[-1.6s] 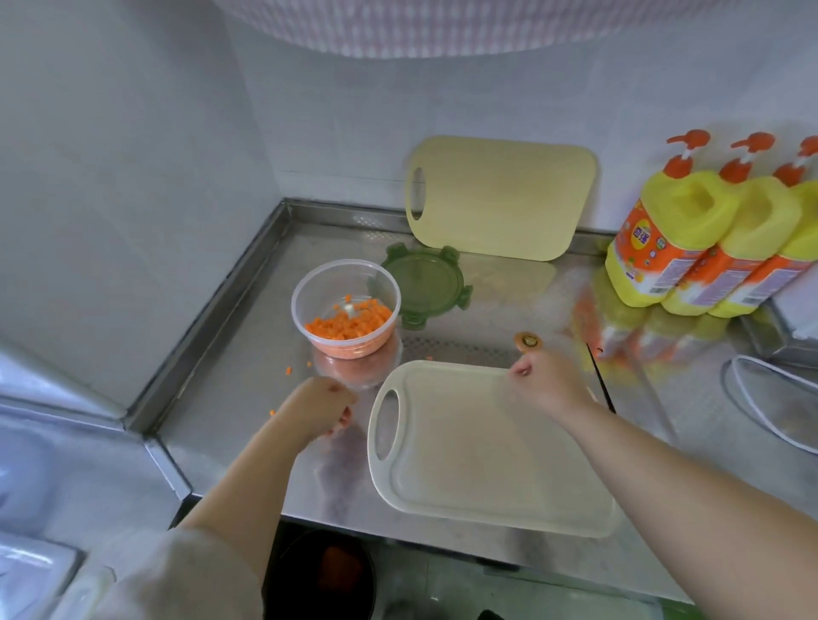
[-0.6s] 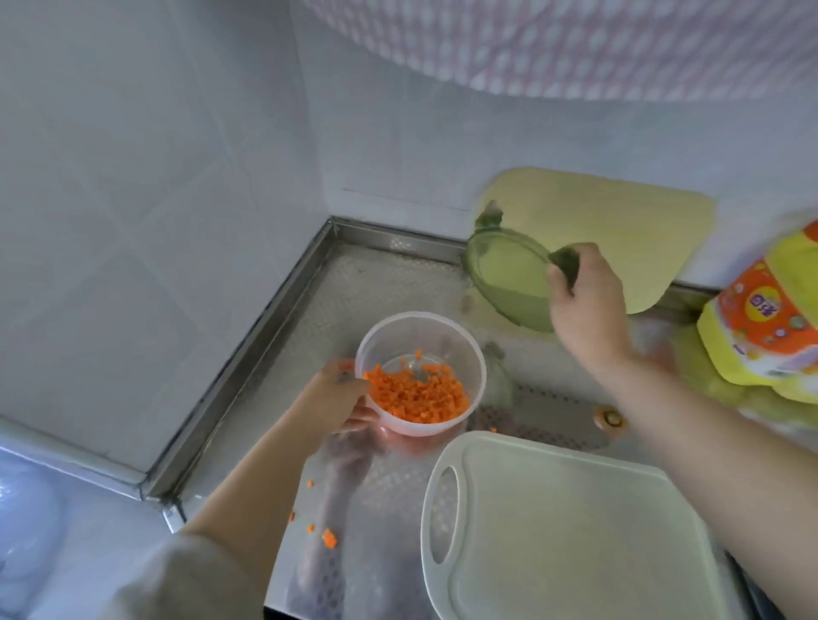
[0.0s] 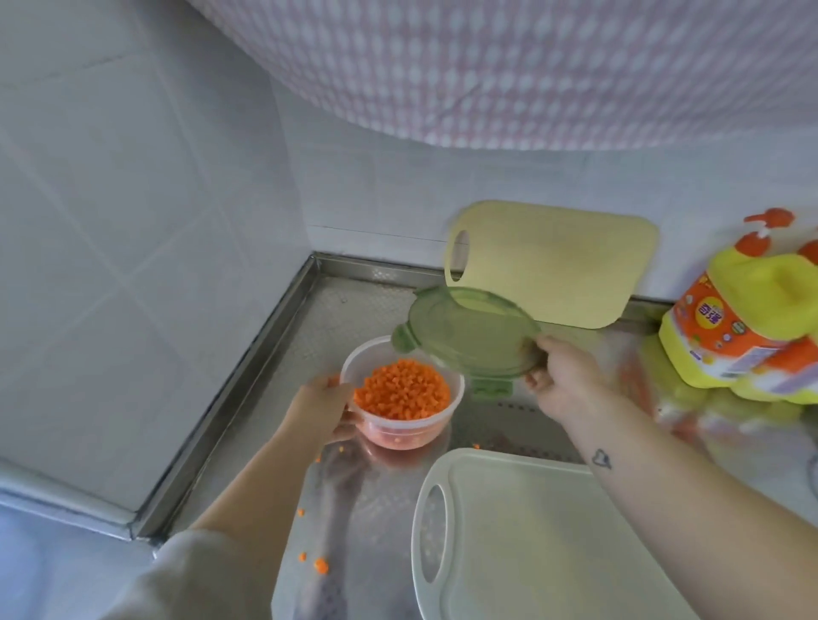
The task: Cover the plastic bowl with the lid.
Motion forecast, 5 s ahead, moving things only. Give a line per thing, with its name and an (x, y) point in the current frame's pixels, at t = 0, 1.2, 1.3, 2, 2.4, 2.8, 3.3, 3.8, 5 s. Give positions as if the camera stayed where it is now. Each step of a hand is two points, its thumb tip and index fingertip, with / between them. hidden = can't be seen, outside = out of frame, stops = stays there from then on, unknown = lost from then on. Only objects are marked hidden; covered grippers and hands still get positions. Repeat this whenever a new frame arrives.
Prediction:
green translucent lid: (472, 332) (395, 391) (396, 391) (401, 391) (400, 392) (395, 391) (398, 391) (395, 386) (398, 374)
left hand: (352, 391)/(363, 386) (347, 394)/(339, 388) (347, 395)/(338, 387) (362, 358)/(349, 335) (359, 352)/(354, 337) (320, 372)/(324, 419) (357, 393)/(343, 438) (413, 450)/(402, 383) (428, 548)/(432, 542)
right hand: (531, 338)/(530, 334) (447, 380)/(455, 376) (447, 378)/(456, 370) (418, 338)/(418, 335) (418, 337)/(416, 340) (439, 373)/(453, 363) (442, 368)/(456, 373) (413, 461)/(399, 386) (463, 477)/(440, 459)

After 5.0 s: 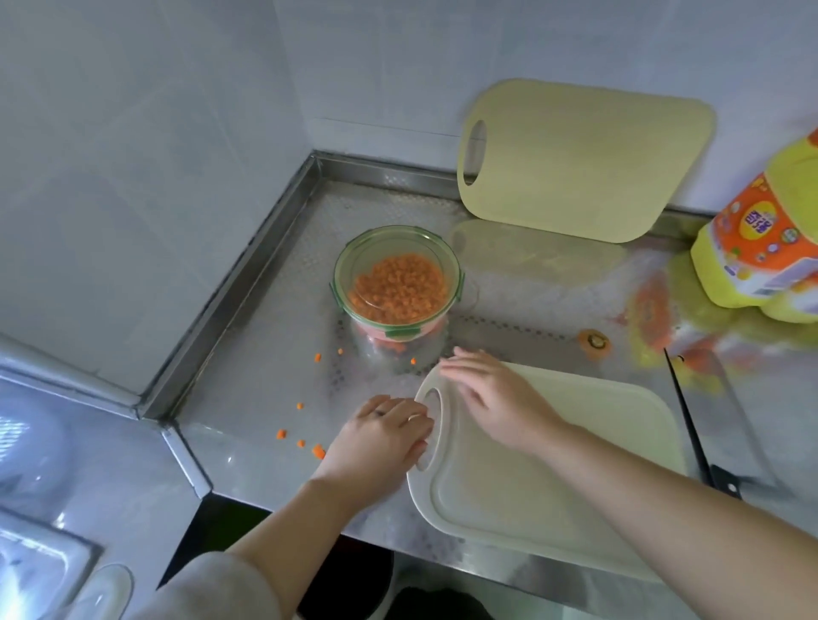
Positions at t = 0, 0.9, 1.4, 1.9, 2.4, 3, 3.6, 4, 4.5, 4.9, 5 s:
black-handled cleaver: (697, 441) (697, 441) (697, 441) (769, 400) (557, 429) (604, 442) (588, 425) stops
white cutting board: (552, 467) (528, 446) (542, 432) (570, 439) stops
small carrot scraps: (304, 438) (304, 438) (304, 438) (304, 438) (304, 438) (304, 438) (304, 438) (301, 445) (325, 454) (325, 468) (325, 478)
left hand: (420, 442)/(425, 438) (429, 496)/(426, 463) (435, 492)/(443, 442) (457, 469)/(463, 426) (455, 513)/(464, 447) (457, 482)/(466, 453) (301, 453)/(292, 421) (342, 470)/(336, 427) (267, 403)/(276, 378) (316, 468)/(332, 437) (307, 457)/(320, 436)
right hand: (460, 380)/(438, 364) (604, 486)/(619, 441) (634, 460)/(643, 429) (777, 475)/(782, 448) (600, 459)/(585, 438) (582, 463)/(585, 430) (426, 387)/(451, 348) (349, 428)/(349, 379) (306, 399)/(294, 366) (346, 445)/(325, 441) (350, 417)/(332, 407)

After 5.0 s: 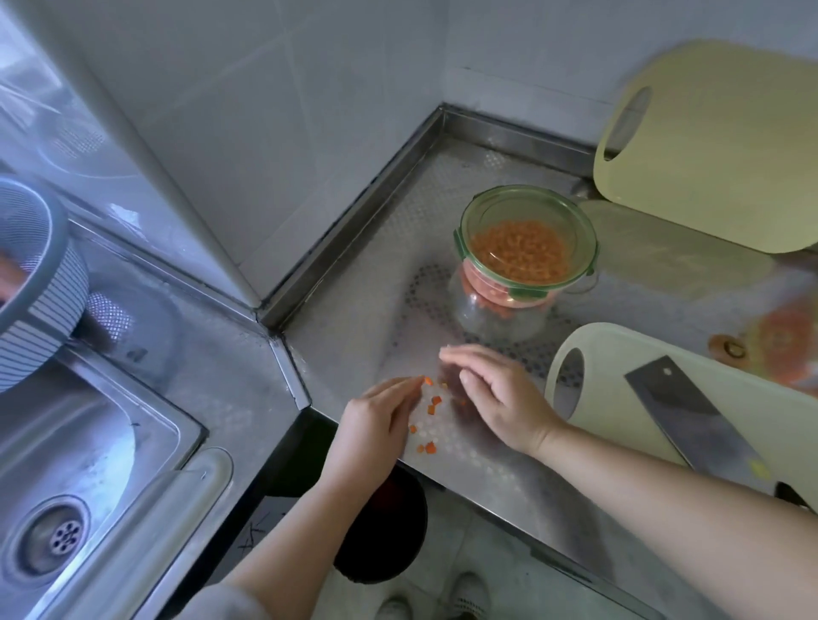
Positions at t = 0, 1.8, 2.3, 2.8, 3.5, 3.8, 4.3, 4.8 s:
right hand: (462, 365)/(440, 353) (383, 438)/(338, 450) (384, 460)/(343, 467) (379, 464)/(339, 471) (532, 345)/(516, 391) (638, 346)/(599, 342) (496, 420)/(496, 370) (402, 522)/(392, 463)

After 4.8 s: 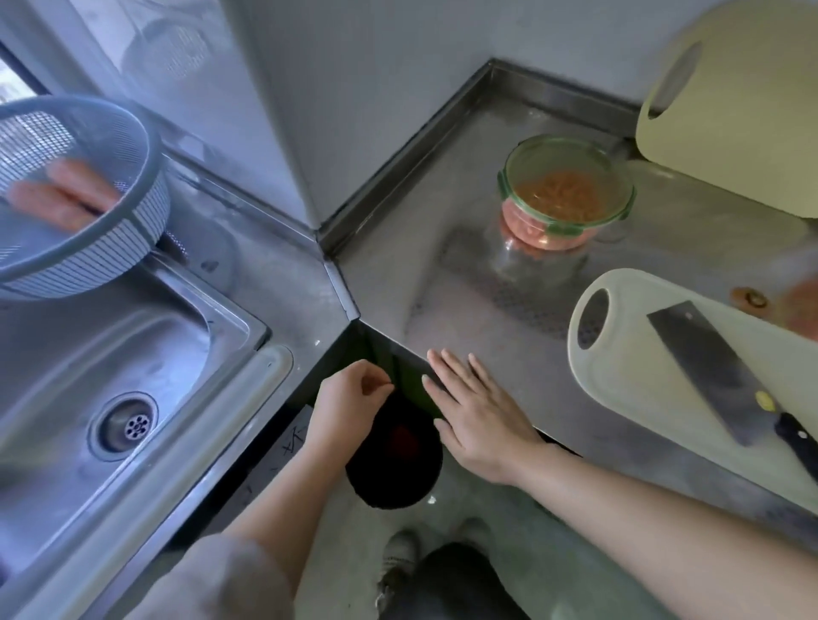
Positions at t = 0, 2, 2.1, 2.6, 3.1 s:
round carrot top: (751, 300) (751, 300) (751, 300) (736, 295) (724, 264)

